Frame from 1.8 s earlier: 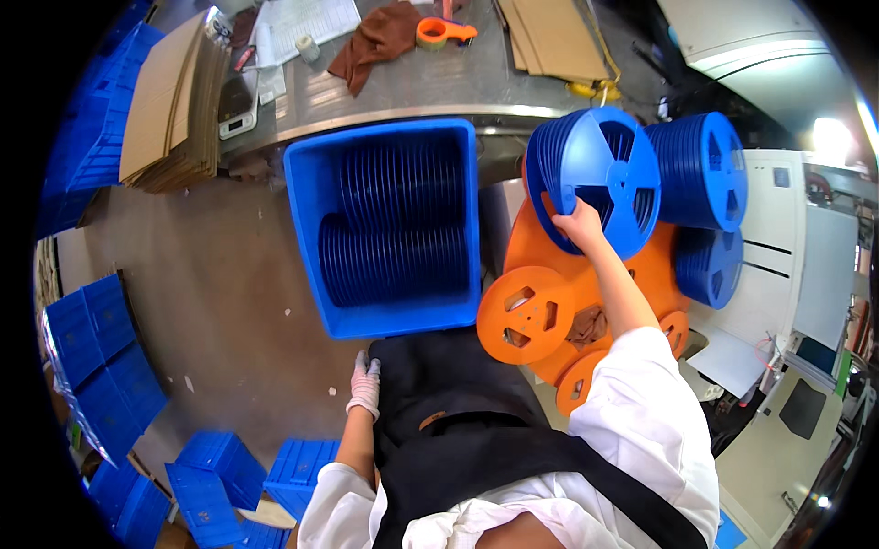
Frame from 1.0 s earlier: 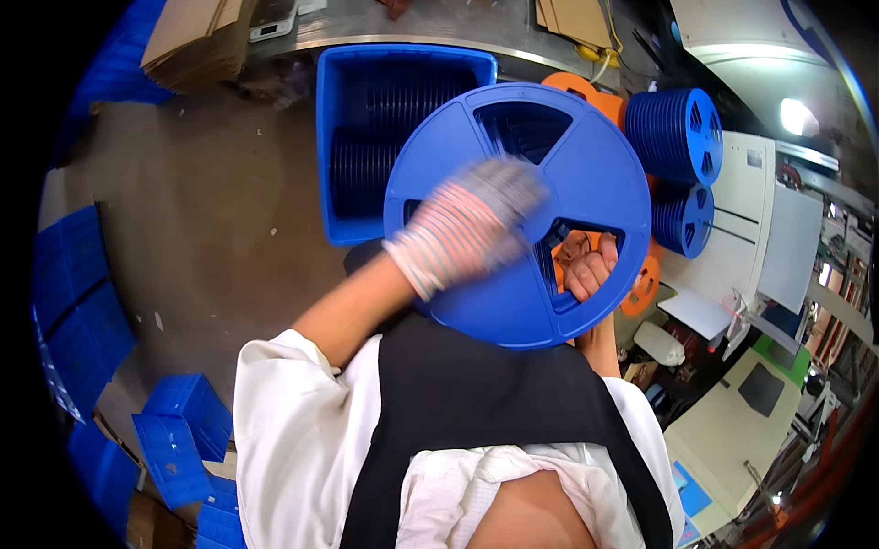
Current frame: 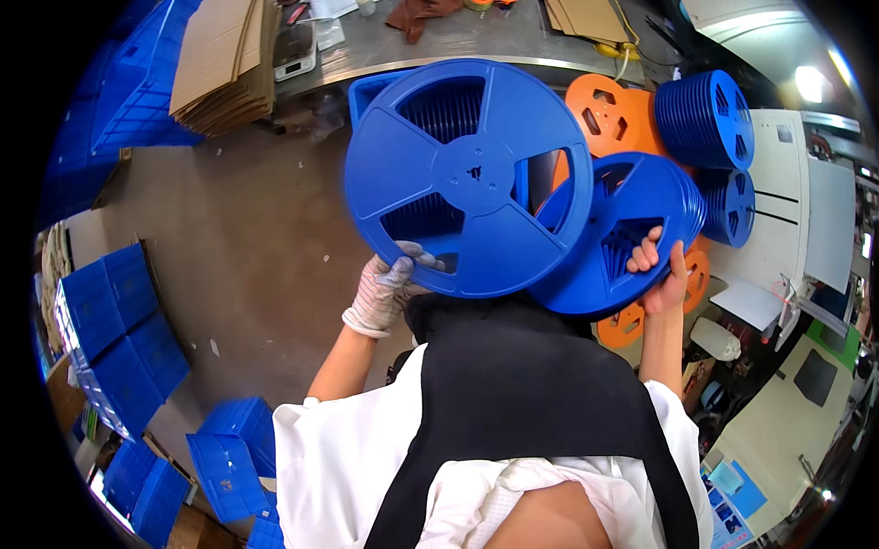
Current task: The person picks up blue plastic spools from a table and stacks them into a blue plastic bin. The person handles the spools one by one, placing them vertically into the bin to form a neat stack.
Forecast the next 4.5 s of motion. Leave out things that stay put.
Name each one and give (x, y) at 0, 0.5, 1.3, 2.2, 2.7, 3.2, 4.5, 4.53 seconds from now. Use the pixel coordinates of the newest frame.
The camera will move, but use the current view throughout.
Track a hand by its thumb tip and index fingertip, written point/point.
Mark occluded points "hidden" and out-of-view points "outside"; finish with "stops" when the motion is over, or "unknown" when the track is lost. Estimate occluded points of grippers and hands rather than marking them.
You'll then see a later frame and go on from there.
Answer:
stack of blue plastic spools: (618, 233) (605, 234) (615, 242) (625, 246) (610, 239) (611, 245) (642, 252) (641, 251)
blue plastic spool: (472, 176) (374, 173) (392, 165) hidden hidden hidden hidden hidden
blue plastic spool: hidden hidden hidden (537, 171) (446, 172) (373, 145) hidden hidden
left hand: (408, 260)/(416, 248) (374, 219)/(375, 213) (423, 183)/(391, 153) (466, 244)/(477, 237) (409, 240)/(412, 237) (382, 183)/(378, 185) (463, 245)/(466, 240) (455, 242)/(460, 239)
right hand: (680, 240)/(653, 232) (676, 263)/(646, 254) (691, 287)/(660, 277) (695, 255)/(655, 233) (680, 259)/(653, 247) (679, 266)/(654, 256) (696, 256)/(659, 243) (692, 255)/(658, 244)

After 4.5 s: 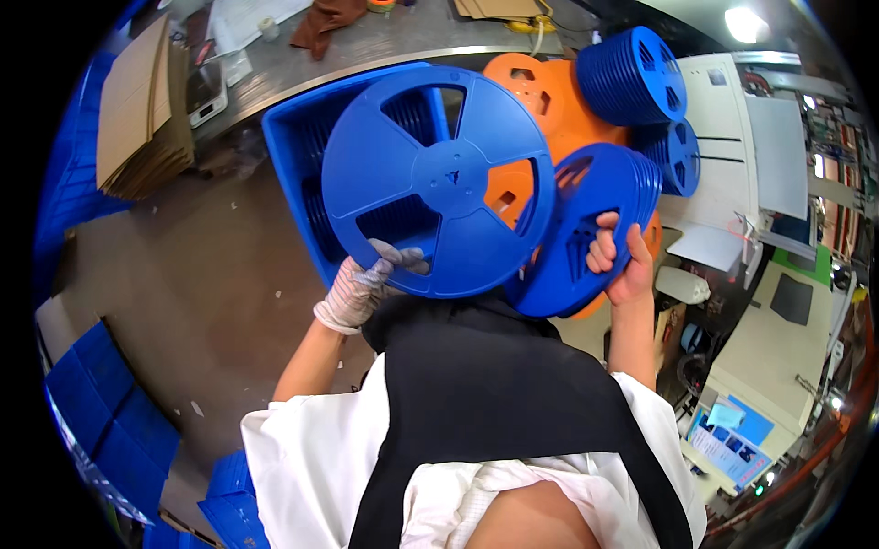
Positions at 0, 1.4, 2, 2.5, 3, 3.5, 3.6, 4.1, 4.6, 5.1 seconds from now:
stack of blue plastic spools: (585, 229) (557, 236) (549, 213) (605, 228) (563, 232) (564, 236) (566, 239) (571, 204) (569, 199) (542, 205)
blue plastic spool: (446, 178) (307, 184) hidden hidden hidden hidden hidden hidden hidden hidden
blue plastic spool: hidden hidden (549, 209) (466, 174) (407, 177) (414, 180) (422, 179) (435, 210) (449, 215) (451, 176)
left hand: (391, 263)/(395, 258) (324, 210)/(300, 204) (439, 258)/(450, 250) (407, 275)/(407, 257) (438, 316)/(437, 282) (456, 307)/(458, 284) (456, 307)/(459, 285) (440, 272)/(448, 215) (435, 214)/(409, 165) (436, 240)/(392, 164)
right hand: (640, 223)/(602, 219) (624, 240)/(599, 237) (689, 260)/(656, 255) (662, 239)/(622, 224) (648, 229)/(611, 217) (604, 223)/(567, 198) (596, 229)/(562, 203) (567, 249)/(553, 218) (569, 250)/(557, 218) (577, 209)/(563, 204)

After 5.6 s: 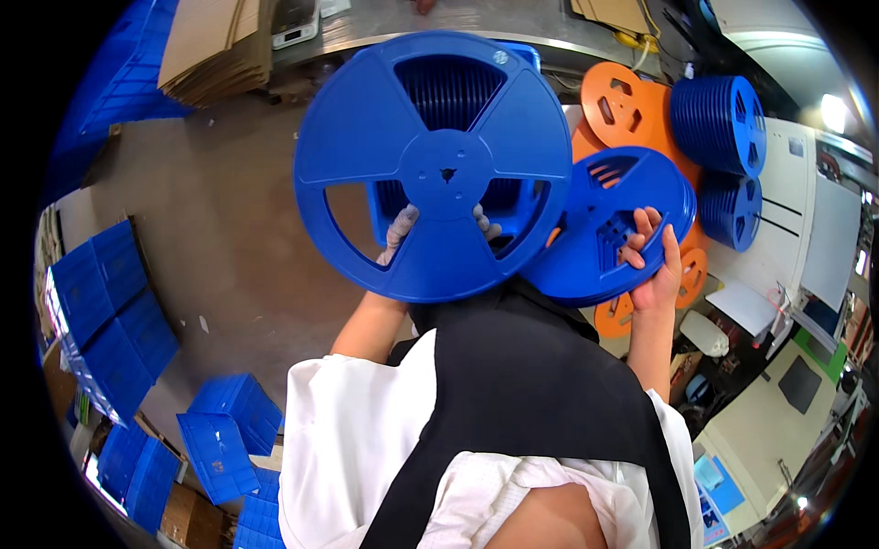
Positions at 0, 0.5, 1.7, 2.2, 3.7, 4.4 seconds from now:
stack of blue plastic spools: (607, 224) (594, 228) (613, 212) (609, 233) (608, 225) (587, 229)
blue plastic spool: (442, 172) (381, 155) hidden hidden hidden hidden
blue plastic spool: hidden hidden hidden hidden (420, 168) (369, 145)
left hand: (416, 203)/(472, 194) (388, 168)/(400, 162) (412, 177)/(408, 165) (619, 279)/(652, 232) (395, 204)/(455, 181) (382, 151)/(376, 145)
right hand: (670, 228)/(649, 209) (657, 229)/(639, 216) (711, 274)/(686, 261) (717, 318)/(685, 309) (668, 234)/(646, 225) (641, 253)/(624, 249)

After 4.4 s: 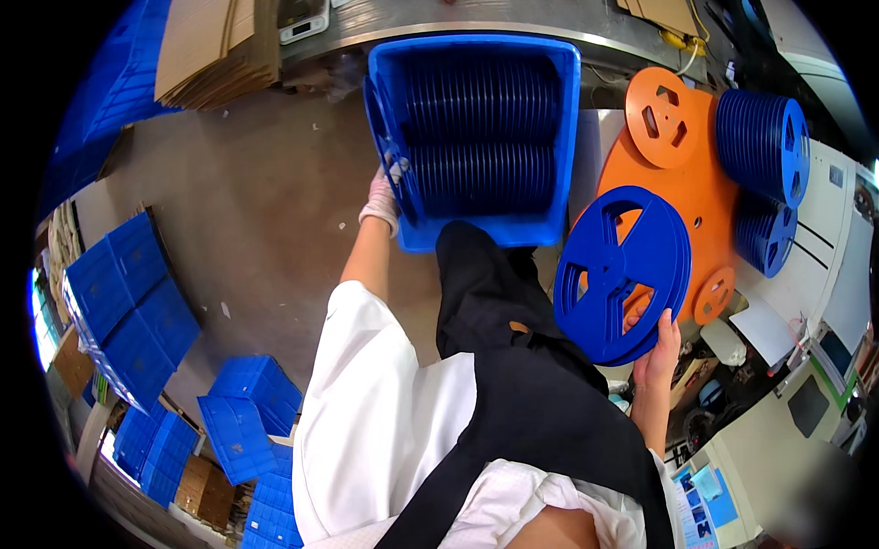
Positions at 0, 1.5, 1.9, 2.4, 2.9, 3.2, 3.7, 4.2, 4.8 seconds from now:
blue plastic spool: hidden (614, 287) (628, 291) (561, 248) (445, 222) (396, 170) (387, 133) hidden hidden
blue plastic spool: hidden hidden hidden (668, 278) (644, 277) (631, 270) (628, 282) (637, 259) (604, 280)
left hand: (404, 159)/(398, 149) (594, 266)/(599, 213) (568, 306)/(614, 264) (539, 287)/(565, 241) (414, 260)/(483, 236) (414, 185)/(411, 168) (399, 142)/(396, 135) (358, 222)/(361, 202) (622, 316)/(651, 270)
right hand: (672, 307)/(655, 297) (704, 350)/(689, 334) (720, 344)/(701, 325) (755, 324)/(722, 287) (717, 302)/(693, 291) (699, 294)/(676, 287) (687, 307)/(666, 300) (712, 318)/(690, 302) (708, 349)/(681, 351)

